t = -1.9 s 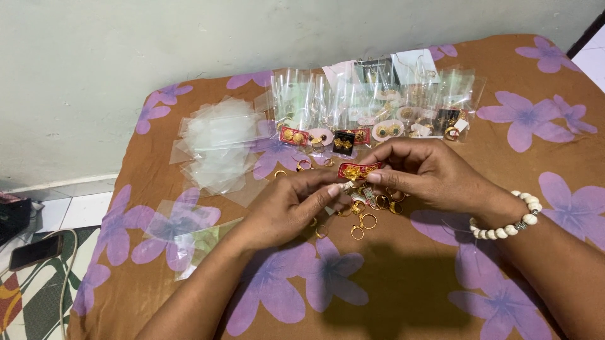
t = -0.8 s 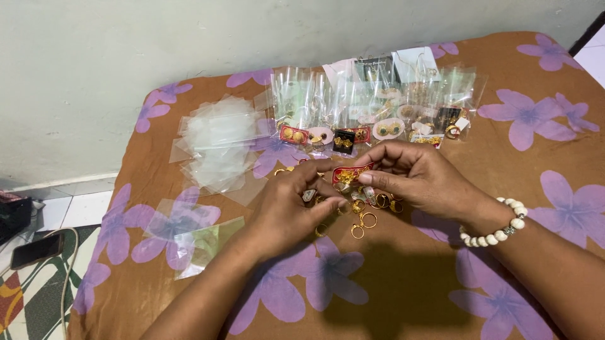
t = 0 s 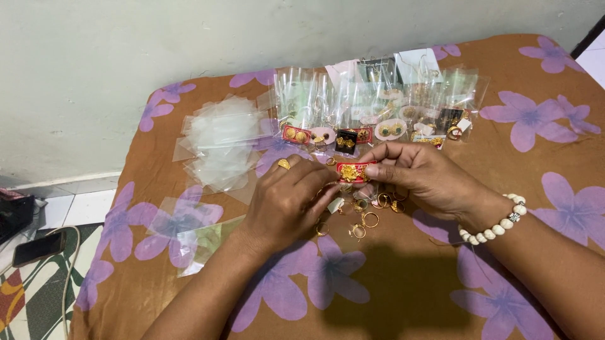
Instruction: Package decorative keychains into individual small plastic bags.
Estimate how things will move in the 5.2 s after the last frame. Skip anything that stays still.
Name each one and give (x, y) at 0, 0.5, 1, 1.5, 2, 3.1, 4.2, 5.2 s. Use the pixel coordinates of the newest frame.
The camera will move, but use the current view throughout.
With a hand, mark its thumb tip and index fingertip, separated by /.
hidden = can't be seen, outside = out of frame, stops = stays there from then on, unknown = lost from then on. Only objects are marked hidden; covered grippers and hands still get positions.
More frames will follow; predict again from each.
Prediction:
red card with gold ornaments: (354, 173) (357, 184) (360, 190) (363, 195) (367, 215) (359, 204) (348, 187) (356, 182)
small clear plastic bag: (348, 210) (355, 220) (356, 219) (364, 232) (371, 245) (360, 233) (346, 205) (347, 202)
left hand: (340, 184)/(336, 176) (341, 198)/(340, 195) (333, 191)/(334, 195) (357, 208)/(352, 200) (361, 213)/(358, 208) (351, 198)/(347, 190) (351, 204)/(350, 178) (353, 214)/(355, 187)
right hand: (368, 174)/(357, 169) (363, 186)/(356, 173) (367, 202)/(360, 196) (367, 201)/(362, 190) (366, 198)/(360, 196) (364, 209)/(349, 188) (359, 191)/(350, 171) (370, 173)/(360, 168)

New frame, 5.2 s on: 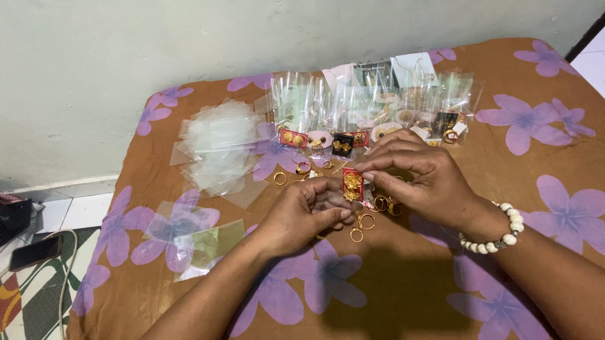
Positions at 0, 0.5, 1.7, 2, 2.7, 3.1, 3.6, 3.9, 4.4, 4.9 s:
red card with gold ornaments: (353, 185) (351, 193) (350, 201) (356, 206) (355, 203) (352, 193) (349, 200) (348, 200) (347, 200) (346, 212)
left hand: (350, 216)/(352, 189) (352, 219)/(355, 196) (354, 224)/(356, 193) (355, 222)/(363, 190) (359, 224)/(367, 203) (355, 217)/(358, 189) (357, 216)/(359, 194) (358, 210)/(363, 190) (356, 207)/(359, 194) (356, 214)/(358, 199)
right hand: (366, 176)/(356, 171) (362, 184)/(352, 174) (367, 200)/(363, 192) (380, 218)/(361, 207) (369, 212)/(365, 208) (363, 197)/(352, 180) (369, 195)/(350, 187) (369, 197)/(350, 187) (372, 197)/(361, 190) (366, 203)/(356, 203)

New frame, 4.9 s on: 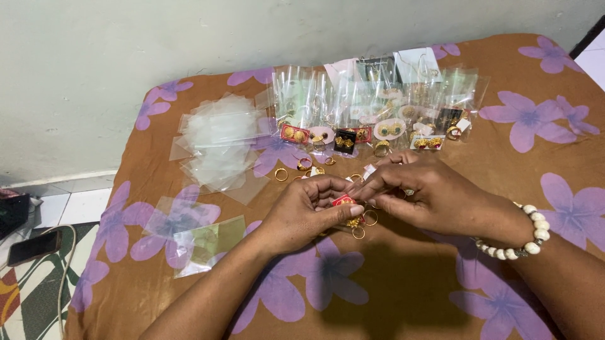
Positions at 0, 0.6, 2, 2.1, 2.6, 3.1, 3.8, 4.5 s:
red card with gold ornaments: (348, 210) (345, 214) (345, 182) (343, 181) (342, 180) (370, 148) (443, 105) (289, 138)
small clear plastic bag: (353, 208) (348, 210) (344, 179) (342, 178) (341, 177) (370, 143) (445, 97) (291, 134)
left hand: (358, 211)/(360, 196) (359, 214)/(361, 197) (331, 169)/(329, 156) (325, 163)/(329, 157) (321, 167)/(322, 164) (322, 161)/(321, 152) (313, 171)/(316, 161) (350, 208)/(314, 169)
right hand: (369, 200)/(359, 200) (372, 205)/(361, 204) (357, 175)/(359, 174) (357, 173)/(358, 172) (361, 168)/(360, 164) (393, 138)/(393, 134) (461, 90)/(473, 73) (307, 127)/(299, 126)

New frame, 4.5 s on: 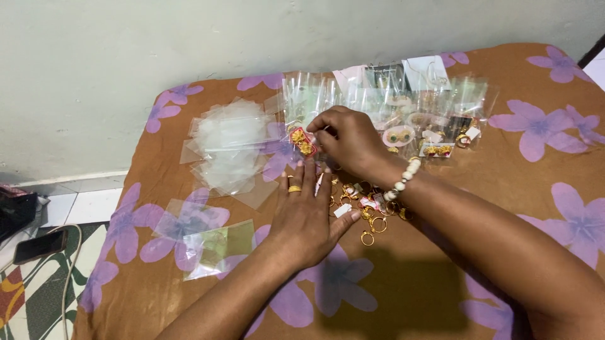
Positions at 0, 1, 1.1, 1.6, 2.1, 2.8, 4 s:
small clear plastic bag: (256, 191) hidden hidden (335, 185) (340, 194) (353, 195) (349, 184)
left hand: (362, 212)/(327, 173) (262, 171)/(267, 172) (264, 160)/(267, 162) (325, 165)/(320, 166) (334, 180)/(333, 175) (352, 195)/(351, 189) (340, 185)/(336, 185)
right hand: (320, 131)/(312, 130) (371, 158)/(370, 151) (372, 159)/(369, 151) (359, 188)/(354, 176) (361, 182)/(365, 149) (367, 181)/(363, 177) (366, 179)/(366, 164)

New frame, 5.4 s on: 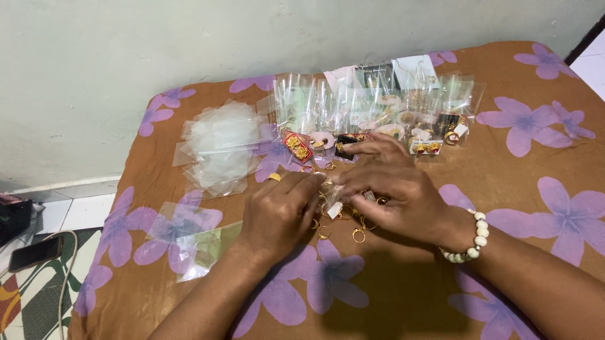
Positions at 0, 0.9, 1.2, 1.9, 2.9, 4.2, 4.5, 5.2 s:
small clear plastic bag: (329, 189) (336, 178) (334, 186) (324, 167) (307, 162) (303, 158) (305, 159) (324, 169)
gold ring: (330, 166) (330, 166) (330, 166) (330, 166) (330, 166) (327, 165) (342, 135) (347, 147)
left hand: (311, 187)/(320, 177) (312, 171)/(324, 161) (308, 168)/(328, 184) (338, 198)/(312, 143) (292, 163)/(277, 128) (292, 167)/(275, 128) (298, 171)/(284, 133) (314, 183)/(308, 142)
right hand: (345, 196)/(342, 195) (344, 198)/(342, 193) (344, 204)/(338, 203) (342, 208)/(333, 152) (356, 167)/(352, 152) (335, 165)/(330, 160) (352, 145)/(348, 126) (356, 152)/(339, 140)

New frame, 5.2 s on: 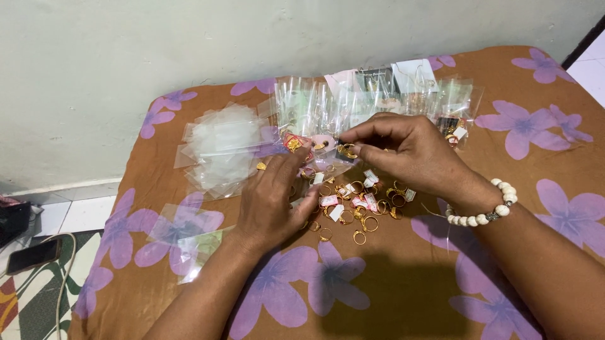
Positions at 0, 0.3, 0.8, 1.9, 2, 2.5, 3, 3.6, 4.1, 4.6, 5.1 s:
small clear plastic bag: (324, 172) (325, 173) (333, 178) (350, 217) (349, 215) (340, 194) (340, 191) (328, 181) (326, 169) (354, 130) (323, 149)
gold ring: (348, 151) (358, 149) (354, 157) (363, 189) (363, 193) (336, 200) (334, 191) (330, 181) (324, 175) (353, 141) (320, 160)
left hand: (314, 186)/(309, 146) (317, 189)/(311, 149) (328, 198)/(321, 156) (356, 218)/(357, 194) (356, 217)/(357, 195) (351, 207)/(349, 188) (341, 194)/(347, 186) (326, 175)/(326, 171) (316, 169)/(315, 165) (327, 191)/(313, 163) (360, 231)/(335, 194)
right hand: (357, 155)/(340, 144) (366, 154)/(355, 146) (359, 152)/(347, 133) (362, 185)/(361, 178) (364, 188)/(360, 181) (354, 167)/(350, 172) (352, 170)/(354, 171) (341, 179)/(336, 173) (339, 167)/(337, 163) (369, 130)/(369, 104) (334, 146)/(333, 100)

